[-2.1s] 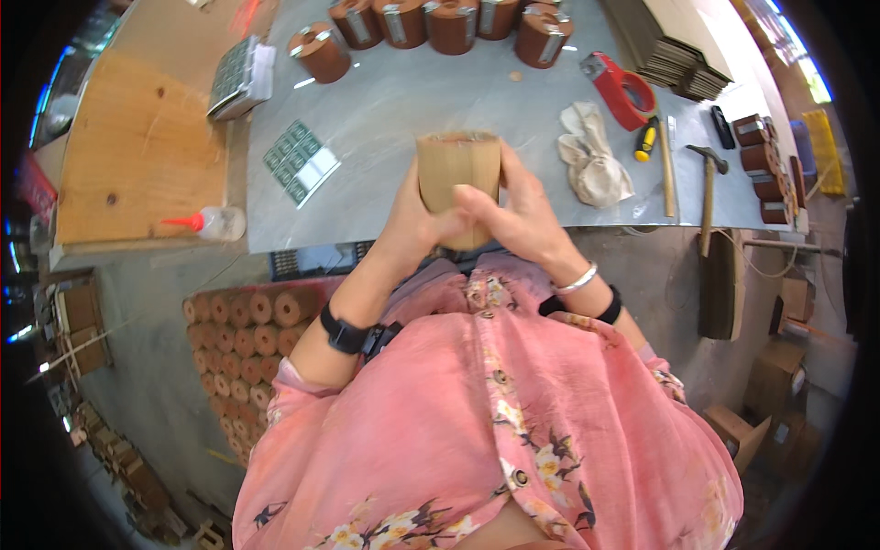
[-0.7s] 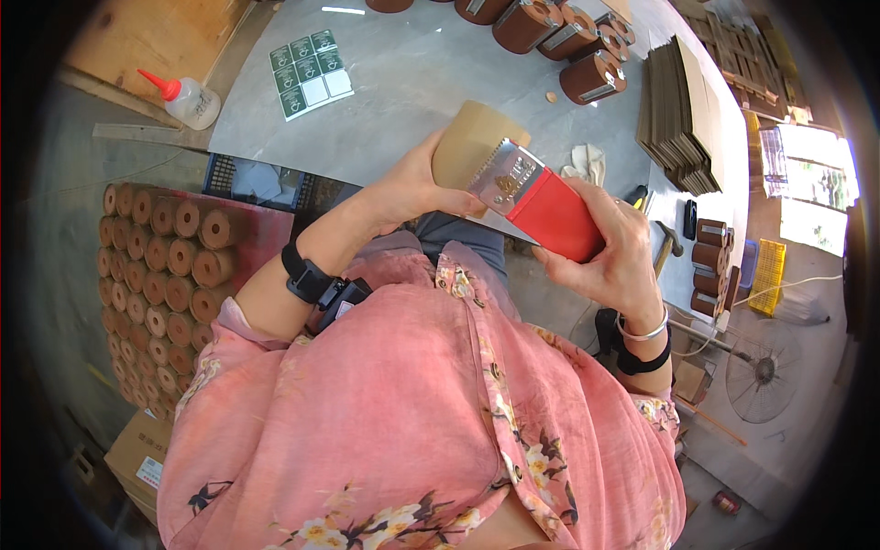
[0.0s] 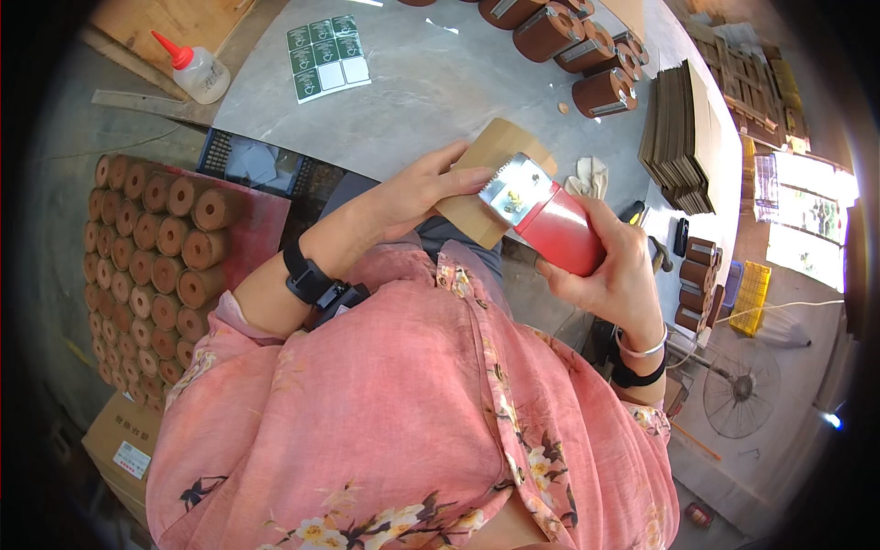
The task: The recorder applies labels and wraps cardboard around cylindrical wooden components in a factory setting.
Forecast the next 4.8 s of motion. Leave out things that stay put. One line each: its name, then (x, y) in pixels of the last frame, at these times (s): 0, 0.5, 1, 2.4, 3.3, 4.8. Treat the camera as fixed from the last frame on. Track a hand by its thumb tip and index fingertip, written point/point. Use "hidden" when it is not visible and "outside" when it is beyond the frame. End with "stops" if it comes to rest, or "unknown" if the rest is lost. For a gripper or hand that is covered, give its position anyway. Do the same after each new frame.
cardboard-wrapped cylinder: (492, 176) (451, 190) (440, 195) (412, 188) (257, 417) hidden
red tape dispenser: (547, 217) (505, 248) (517, 250) (618, 169) stops
left hand: (489, 171)/(500, 156) (451, 191)/(477, 173) (453, 200)/(458, 162) (394, 192)/(431, 165) (240, 429)/(246, 411) (215, 285)/(222, 284)
right hand: (549, 262)/(565, 209) (522, 288)/(536, 227) (520, 286)/(547, 241) (446, 159)/(441, 132) (442, 147)/(441, 141) (598, 88)/(645, 83)

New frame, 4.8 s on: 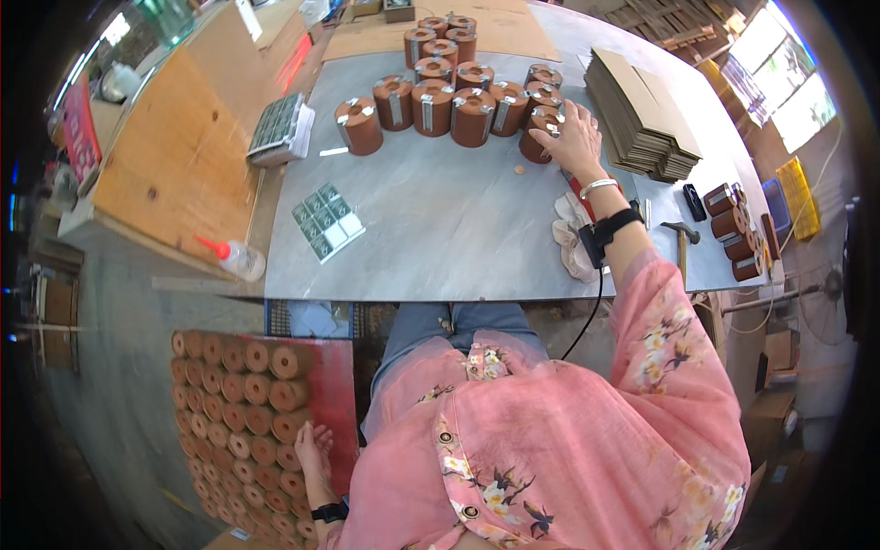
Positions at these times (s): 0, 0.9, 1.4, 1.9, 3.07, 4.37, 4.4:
brown wooden cylinder with metal strips: (542, 135) (466, 262) (466, 263) (463, 264) (462, 282) (474, 300) (475, 299)
wooden dowel stick: (641, 246) (641, 246) (641, 246) (641, 246) (679, 239) (461, 294) (462, 294)
left hand: (307, 423)/(314, 422) (452, 297)/(454, 251) (453, 297)/(449, 259) (477, 300)/(443, 232) (478, 316)/(455, 257) (483, 326)/(463, 274) (483, 325)/(462, 273)
right hand: (536, 133)/(567, 100) (473, 294)/(473, 232) (493, 301)/(474, 275) (473, 249)/(478, 225) (700, 242)/(698, 240) (506, 246)/(478, 235) (508, 248)/(480, 238)

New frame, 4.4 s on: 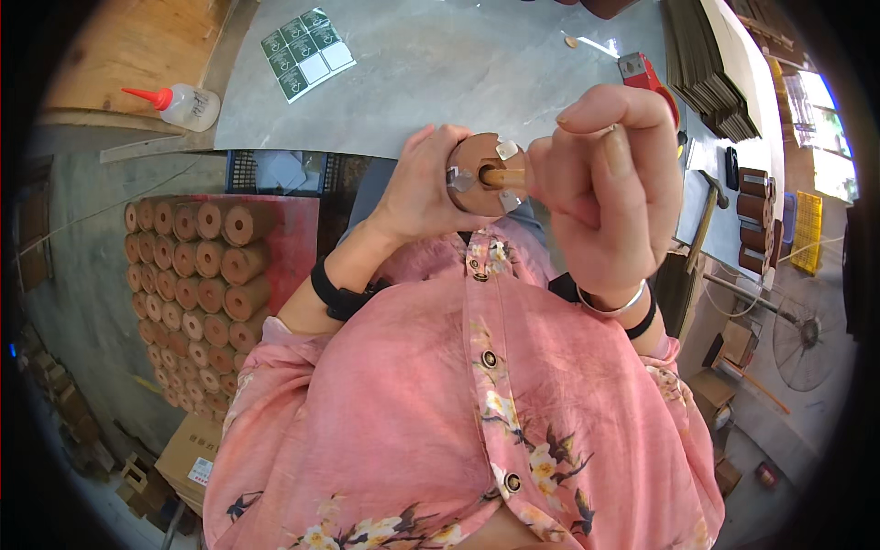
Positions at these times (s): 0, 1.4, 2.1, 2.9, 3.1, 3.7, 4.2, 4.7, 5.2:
brown wooden cylinder with metal strips: (485, 175) (469, 181) (480, 133) (478, 133) (477, 132) (478, 134) (478, 134) (478, 134) (471, 139)
wooden dowel stick: (507, 177) hidden (693, 230) (712, 224) (707, 223) (701, 221) (697, 220) (699, 222) (717, 217)
left hand: (489, 211)/(480, 139) (487, 220)/(477, 139) (484, 181)/(470, 112) (480, 175)/(484, 134) (478, 174)/(484, 130) (473, 175)/(485, 125) (472, 179)/(486, 135) (471, 177)/(488, 129) (463, 178)/(473, 129)
right hand: (619, 135)/(570, 99) (486, 120)/(459, 99) (730, 211)/(732, 200) (754, 226)/(757, 214) (750, 223)/(752, 211) (744, 223)/(746, 210) (740, 224)/(743, 210) (742, 225)/(744, 212) (750, 237)/(758, 225)

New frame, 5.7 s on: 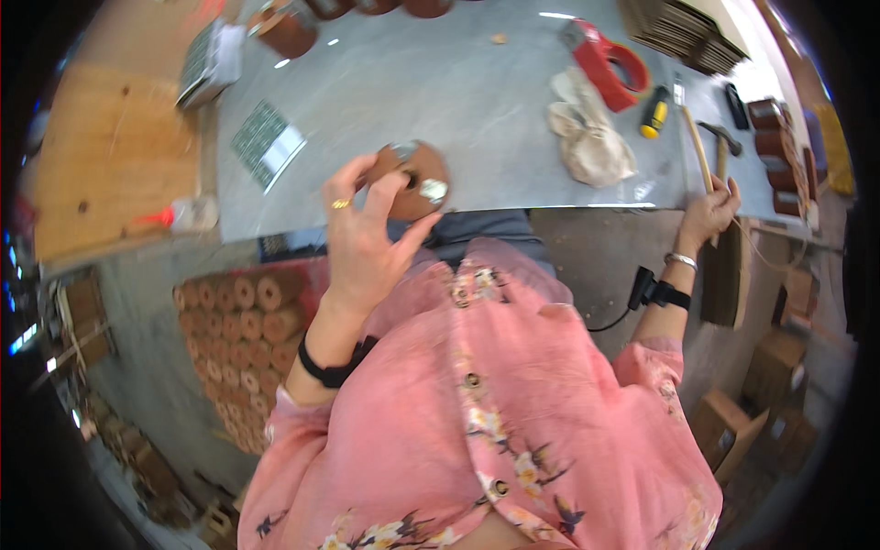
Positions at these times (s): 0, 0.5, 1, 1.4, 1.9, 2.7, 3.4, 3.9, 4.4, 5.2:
brown wooden cylinder with metal strips: (408, 180) (419, 196) (400, 189) (318, 184) (367, 179) (383, 191) hidden hidden (385, 141) (388, 142)
wooden dowel stick: (698, 151) (681, 139) (677, 123) (673, 109) (677, 142) stops
white cloth glove: (590, 132) (590, 132) (590, 132) (590, 132) (590, 132) (590, 132) (333, 131) (330, 120) (402, 114) (570, 106)
left hand: (430, 218)/(400, 172) (435, 219)/(394, 157) (417, 204)/(365, 157) (295, 180)/(341, 161) (307, 172)/(360, 151) (327, 170)/(388, 158) (359, 121)/(414, 106) (356, 116)/(407, 98) (331, 116)/(393, 105) (335, 117)/(395, 114)
right hand: (723, 187)/(728, 177) (707, 166)/(718, 160) (690, 152)/(702, 143) (667, 157)/(672, 143) (529, 179)/(527, 155) (437, 157)/(434, 117) (352, 160)/(346, 131) (357, 134)/(347, 103) (487, 148)/(441, 118) (584, 111)/(597, 91)

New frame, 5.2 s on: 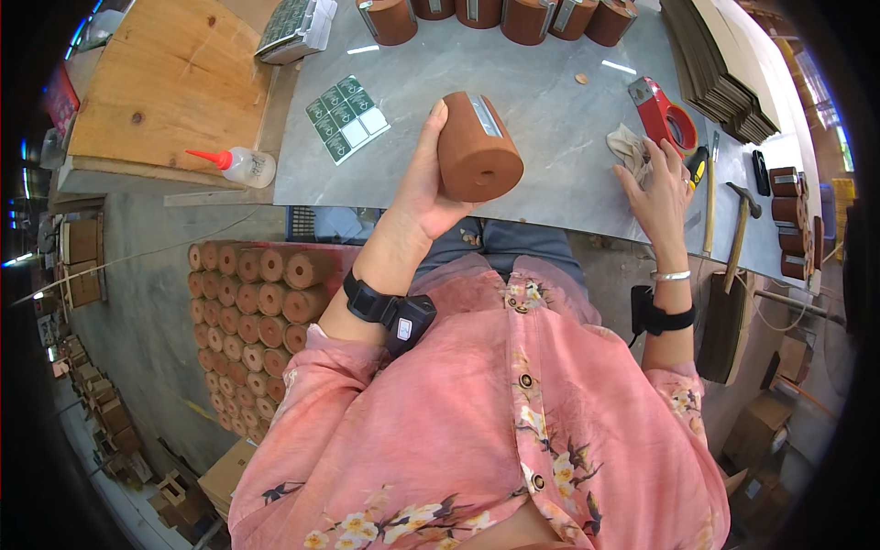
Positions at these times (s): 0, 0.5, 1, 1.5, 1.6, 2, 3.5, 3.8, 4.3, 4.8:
brown wooden cylinder with metal strips: (477, 146) (476, 156) (499, 155) (507, 169) (507, 167) (533, 167) (507, 142) stops
white cloth glove: (631, 151) (642, 166) stops
sheet of green labels: (346, 118) (346, 118) (346, 118) (346, 118) (346, 118) (346, 118) (358, 177) (299, 167) (408, 222) (407, 223)
small green label sticker: (338, 146) (338, 146) (338, 146) (338, 146) (338, 146) (338, 146) hidden hidden (390, 216) (423, 168)
left hand: (435, 108)/(485, 122) (416, 120)/(474, 119) (438, 122)/(465, 117) (444, 251)/(431, 229) (462, 244)/(455, 222) (477, 258)/(474, 232) (352, 217)/(358, 201) (303, 209)/(298, 190) (382, 243)/(403, 255) (304, 209)/(372, 157)
right hand: (641, 158)/(655, 143) (509, 176)/(511, 148) (516, 162)/(518, 151) (540, 167)/(530, 165) (539, 166)/(530, 165) (565, 172)/(552, 189) (583, 178)/(596, 144) (562, 196)/(567, 162) (481, 204)/(477, 147) (450, 206)/(454, 198)

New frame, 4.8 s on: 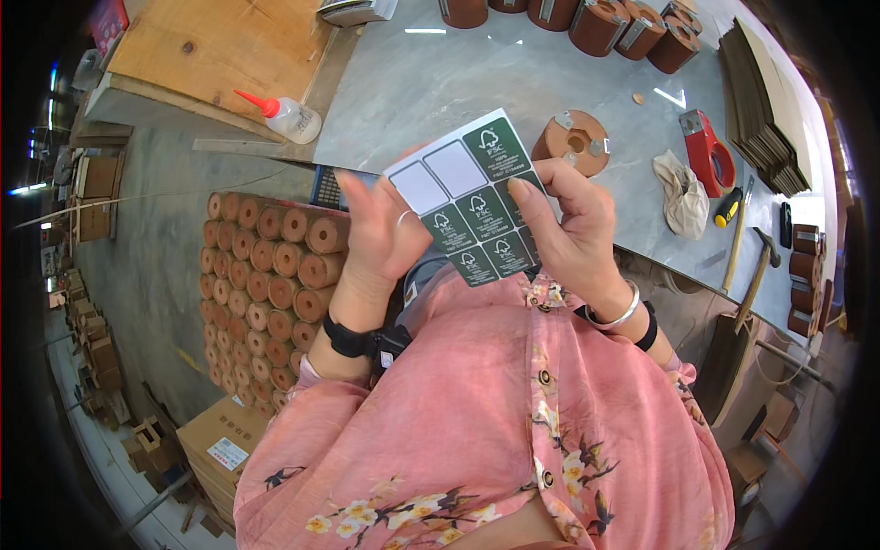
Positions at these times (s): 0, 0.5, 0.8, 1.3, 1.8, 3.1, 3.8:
sheet of green labels: (472, 199) (470, 208) (470, 222) (469, 226) (453, 211) (379, 115) (379, 115)
small green label sticker: (496, 148) (493, 160) (497, 167) (504, 177) (510, 188) (553, 162) (632, 173)
left hand: (363, 166)/(438, 130) (485, 203)/(487, 171) (484, 213)/(490, 190) (480, 218)/(486, 205) (458, 213)/(464, 190) (546, 181)/(542, 170) (578, 178)/(549, 106)
right hand: (510, 193)/(513, 186) (505, 195)/(511, 173) (510, 203)/(511, 191) (510, 214)/(509, 205) (525, 186)/(526, 182) (588, 189)/(597, 152) (648, 174)/(648, 177)

